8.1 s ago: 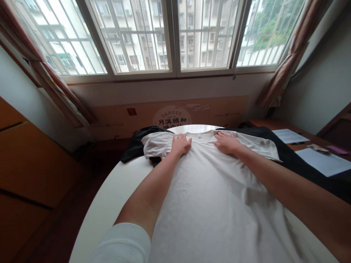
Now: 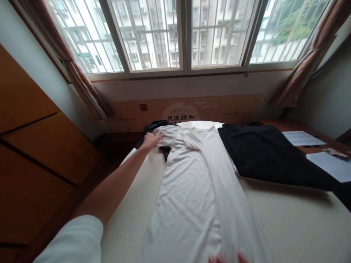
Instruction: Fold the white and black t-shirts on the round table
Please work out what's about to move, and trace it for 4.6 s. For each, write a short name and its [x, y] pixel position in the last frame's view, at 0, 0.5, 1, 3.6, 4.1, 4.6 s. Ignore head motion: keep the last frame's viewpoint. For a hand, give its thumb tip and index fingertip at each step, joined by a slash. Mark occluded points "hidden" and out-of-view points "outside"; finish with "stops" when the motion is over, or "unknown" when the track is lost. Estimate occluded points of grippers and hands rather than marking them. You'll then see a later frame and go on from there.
white t-shirt: [197, 194] [196, 193] [200, 191] [221, 196] [218, 190] [216, 185]
left hand: [163, 134]/[155, 134] [163, 127]/[161, 128] [208, 112]/[207, 116] unknown

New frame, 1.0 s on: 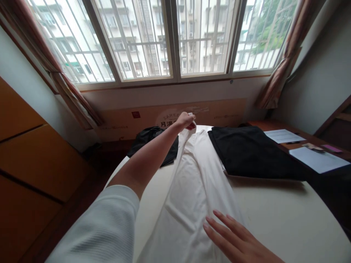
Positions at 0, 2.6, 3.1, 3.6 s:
white t-shirt: [193, 194] [215, 197] [211, 191] [209, 187]
right hand: outside/[204, 230] [201, 140]/[203, 139] [197, 142]/[204, 140] [202, 135]/[203, 133]

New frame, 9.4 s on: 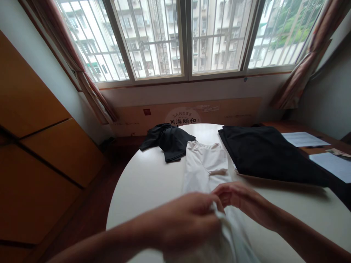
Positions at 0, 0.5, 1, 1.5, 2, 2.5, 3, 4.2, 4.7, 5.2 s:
white t-shirt: [211, 183] [211, 194] [212, 187] [209, 177] [209, 177] [207, 179] [205, 173] [209, 182] [208, 190] [202, 208]
left hand: [222, 203]/[220, 213] [192, 161]/[189, 163] [192, 147]/[192, 147] [189, 145]/[186, 142] [186, 145]/[185, 142] [204, 154]/[206, 148] [205, 157]/[203, 147] [219, 168]/[218, 157] [214, 163]/[214, 153] [208, 170]/[205, 162]
right hand: [232, 185]/[211, 198] [213, 181]/[215, 168] [221, 151]/[222, 156] [217, 142]/[218, 145] [218, 142]/[218, 144] [206, 164]/[207, 155] [198, 197]/[190, 177] [193, 243]/[174, 212] outside/[170, 249] [205, 186]/[202, 177]

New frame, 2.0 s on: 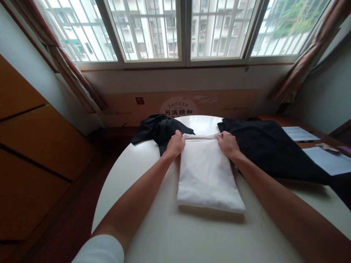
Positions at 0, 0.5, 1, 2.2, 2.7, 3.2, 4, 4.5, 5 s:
white t-shirt: [207, 174] [207, 177] [204, 172] [210, 183] [208, 191] [202, 211] [243, 202] [296, 162] [282, 152]
left hand: [183, 139]/[182, 136] [203, 150]/[205, 143] [204, 153]/[202, 142] [220, 166]/[218, 153] [214, 161]/[214, 149] [208, 168]/[205, 158] [206, 159]/[207, 158] [260, 124]/[254, 124] unknown
right hand: [218, 137]/[218, 139] [206, 161]/[206, 151] [198, 199]/[189, 177] [194, 257]/[171, 219] outside [207, 189]/[202, 177] [244, 157]/[237, 154] unknown

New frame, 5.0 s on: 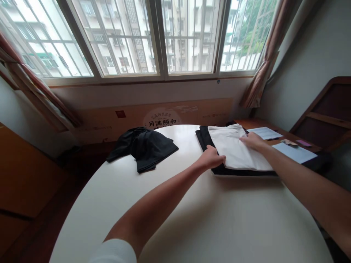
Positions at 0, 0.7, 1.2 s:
white t-shirt: [243, 156] [239, 149] [239, 149]
crumpled black t-shirt: [144, 147] [144, 147] [149, 153]

